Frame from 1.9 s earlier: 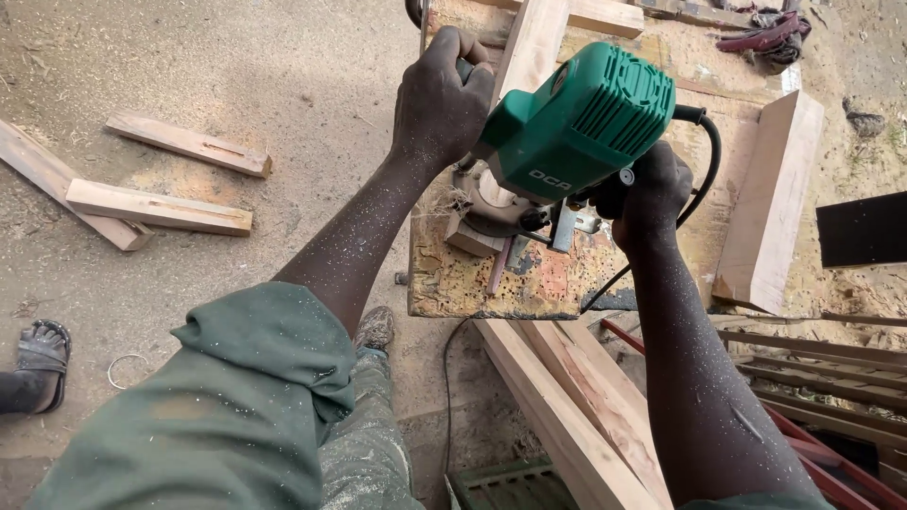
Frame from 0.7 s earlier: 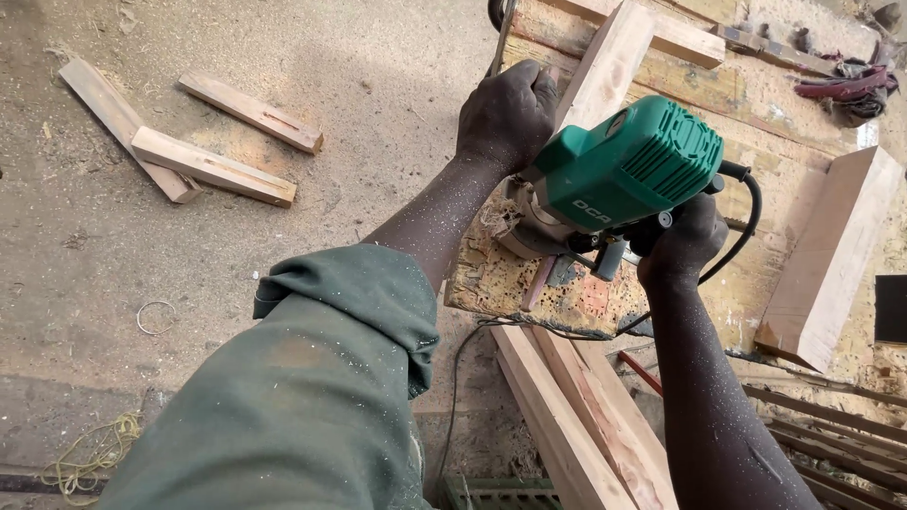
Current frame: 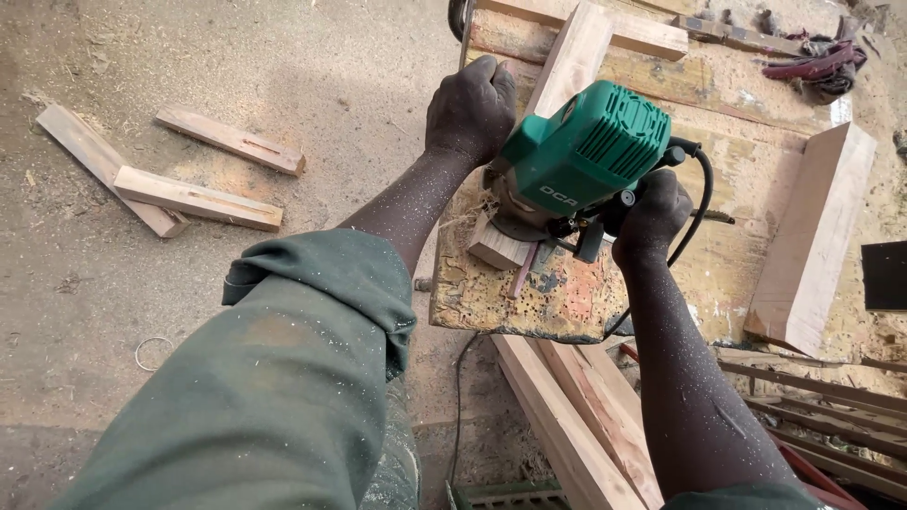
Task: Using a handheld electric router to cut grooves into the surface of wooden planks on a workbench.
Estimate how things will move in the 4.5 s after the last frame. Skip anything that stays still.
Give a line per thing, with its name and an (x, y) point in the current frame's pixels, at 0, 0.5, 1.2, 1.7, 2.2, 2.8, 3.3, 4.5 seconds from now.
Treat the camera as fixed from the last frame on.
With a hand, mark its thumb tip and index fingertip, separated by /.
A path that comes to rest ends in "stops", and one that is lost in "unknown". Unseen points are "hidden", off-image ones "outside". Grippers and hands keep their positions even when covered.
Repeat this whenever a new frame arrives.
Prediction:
green electric router: (581, 159) (560, 188) (581, 117) (605, 102) (641, 141) (659, 106) (652, 183) (608, 205)
pale wooden plank with routed grooves: (564, 78) (564, 78) (564, 78) (564, 78) (557, 115) (705, 176) stops
left hand: (502, 68)/(492, 95) (482, 88)/(470, 117) (515, 17)/(505, 52) (485, 137)/(454, 139) (524, 274)/(511, 263) (596, 31)/(583, 61) (541, 133)/(540, 141) (545, 180)/(530, 171)
right hand: (656, 175)/(648, 196) (639, 208)/(633, 233) (647, 145)/(635, 157) (669, 125)/(654, 137) (722, 131)/(723, 142) (724, 110)/(711, 120) (751, 186)/(739, 210) (684, 195)/(672, 209)

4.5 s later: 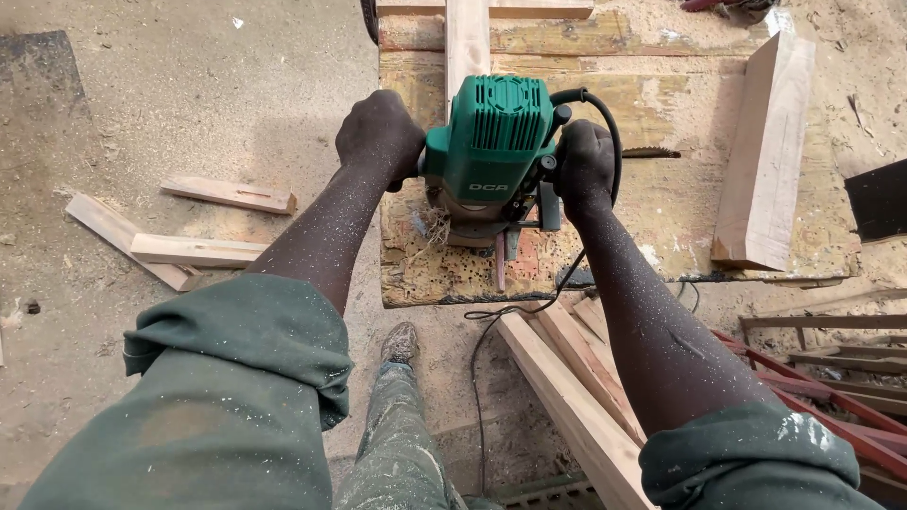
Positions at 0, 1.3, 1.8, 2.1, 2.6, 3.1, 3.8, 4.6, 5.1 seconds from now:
green electric router: (492, 149) (484, 80) (492, 55) (494, 23) (488, 98) (483, 153) (476, 69) (481, 28) (487, 13)
left hand: (411, 134)/(404, 131) (396, 32)/(396, 33) (404, 8)/(403, 18) outside (389, 51)/(393, 61) (385, 101)/(389, 107) (384, 21)/(389, 24) outside outside
right hand: (569, 127)/(565, 143) (554, 65)/(547, 82) (555, 41)/(558, 55) (565, 8)/(565, 30) (560, 86)/(557, 97) (560, 138)/(556, 147) (547, 62)/(541, 76) (560, 20)/(550, 42) (557, 16)/(555, 37)

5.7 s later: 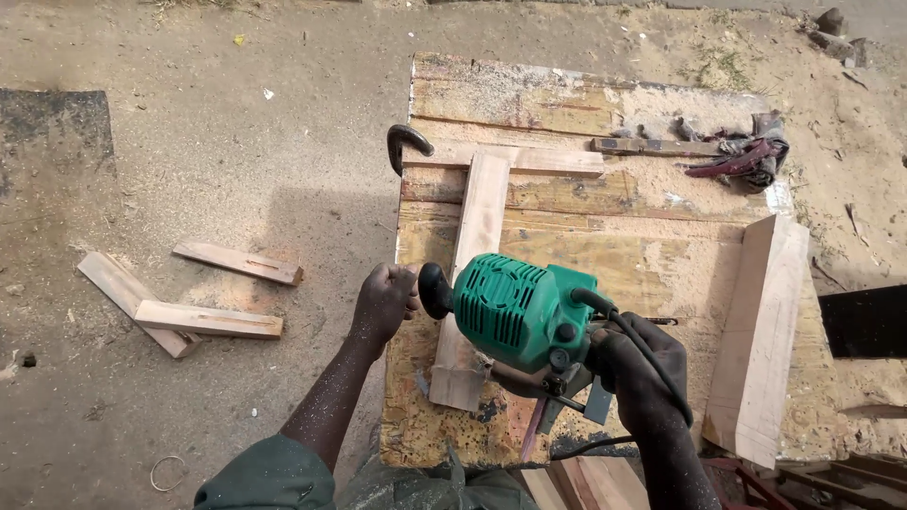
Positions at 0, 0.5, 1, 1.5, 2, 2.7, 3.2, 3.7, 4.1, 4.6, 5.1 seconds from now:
green electric router: (522, 319) (556, 458) (548, 450) (559, 452) (603, 465) (566, 412) (483, 340) (475, 336) (475, 343) (481, 347) (462, 390)
pale wooden plank with routed grooves: (473, 248) (482, 281) (475, 275) (492, 281) (516, 294) (465, 254) stops
left hand: (413, 267)/(411, 279) (468, 271)/(445, 257) (479, 268)/(469, 269) (503, 276)/(466, 253) (546, 271)/(509, 233) (488, 291)/(489, 316) (379, 286)/(391, 313) (386, 271)/(392, 304) (377, 283)/(388, 290) (406, 287)/(401, 311) (383, 336)/(381, 359)
right hand: (598, 333)/(593, 344) (621, 480)/(621, 505) (608, 480)/(612, 498) (619, 483)/(622, 505) (677, 506)/outside (664, 424)/(682, 450) (552, 321)/(546, 343) (549, 317)/(541, 335) (552, 320)/(543, 338) (555, 342)/(546, 370) (540, 386)/(533, 405)

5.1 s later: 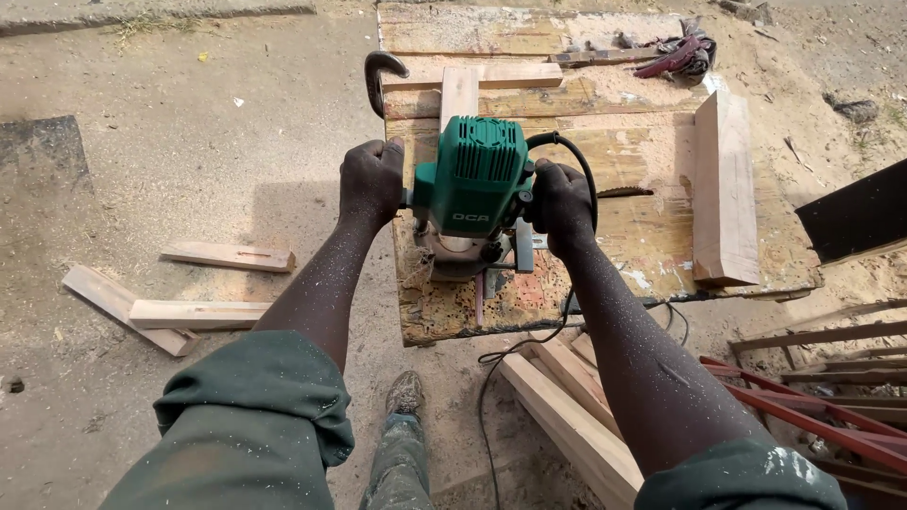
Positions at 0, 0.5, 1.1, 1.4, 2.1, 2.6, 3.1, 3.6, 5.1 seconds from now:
green electric router: (472, 184) (468, 196) (463, 208) (464, 208) (459, 217) (459, 182) (457, 164) (458, 137) (470, 94)
left hand: (395, 141)/(396, 173) (391, 150)/(380, 185) (385, 161)/(382, 193) (385, 167)/(387, 193) (381, 171)/(373, 201) (381, 139)/(373, 166) (376, 122)/(385, 142) (379, 99)/(393, 115) (398, 65)/(398, 70)
right hand: (539, 164)/(536, 185) (538, 177)/(540, 204) (526, 199)/(532, 220) (524, 205)/(528, 220) (522, 215)/(525, 233) (522, 180)/(522, 197) (508, 165)/(512, 174) (500, 141)/(508, 146) (506, 103)/(505, 102)

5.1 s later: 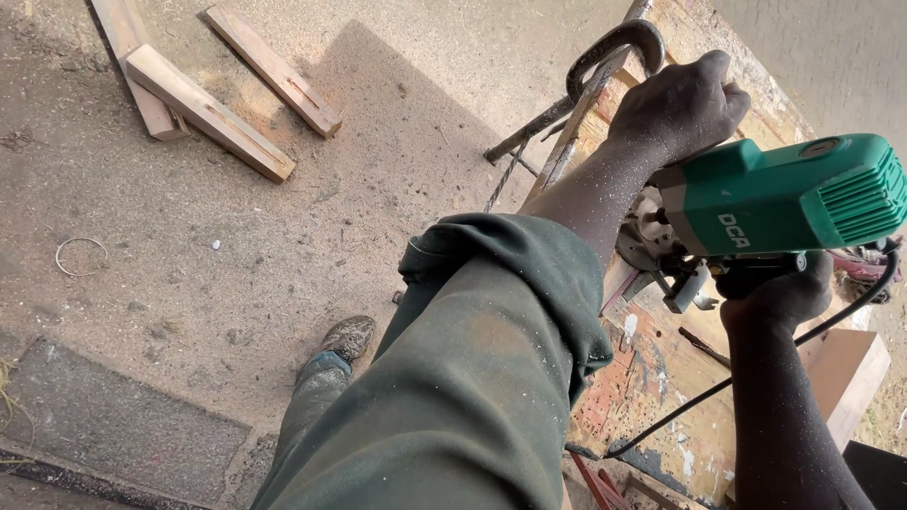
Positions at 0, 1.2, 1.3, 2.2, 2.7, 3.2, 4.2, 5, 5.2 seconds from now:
green electric router: (772, 205) (779, 186) (783, 181) (796, 166) (852, 148) (812, 201) (791, 373) (687, 357) (692, 365)
pale wooden plank with routed grooves: (686, 187) (686, 187) (686, 187) (686, 187) (686, 187) (606, 285) (607, 303) stops
left hand: (729, 93)/(711, 92) (751, 72)/(736, 72) (755, 67)/(740, 65) (767, 54)/(747, 58) (806, 62)/(761, 38) (603, 257)/(597, 249) (737, 239)/(733, 245) (612, 235)/(610, 241) (611, 246)/(607, 251)
right hand: (800, 251)/(796, 247) (823, 226)/(808, 222) (827, 225)/(814, 224) (833, 215)/(830, 209) (831, 233)/(851, 223) (850, 231)/(846, 253) (879, 430)/(887, 424) (776, 410)/(797, 435) (777, 413)/(803, 444)

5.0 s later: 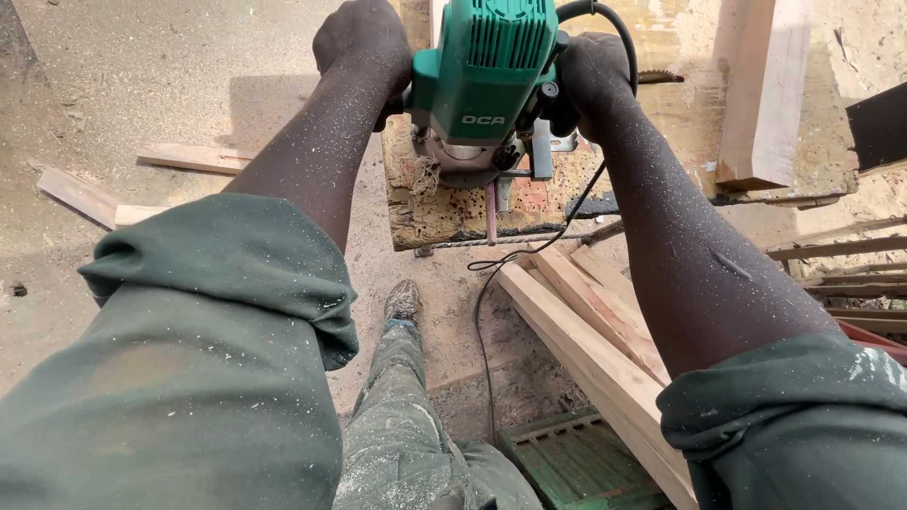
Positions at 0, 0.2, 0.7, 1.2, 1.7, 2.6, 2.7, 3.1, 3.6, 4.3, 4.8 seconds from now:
green electric router: (485, 78) (485, 80) (481, 73) (478, 18) outside outside outside outside outside outside outside
left hand: (380, 42)/(381, 48) (378, 49)/(382, 55) (389, 48)/(388, 47) outside outside outside outside outside outside outside outside
right hand: (556, 59)/(568, 60) (550, 58)/(570, 61) (564, 37)/(567, 53) outside outside outside outside outside outside outside unknown

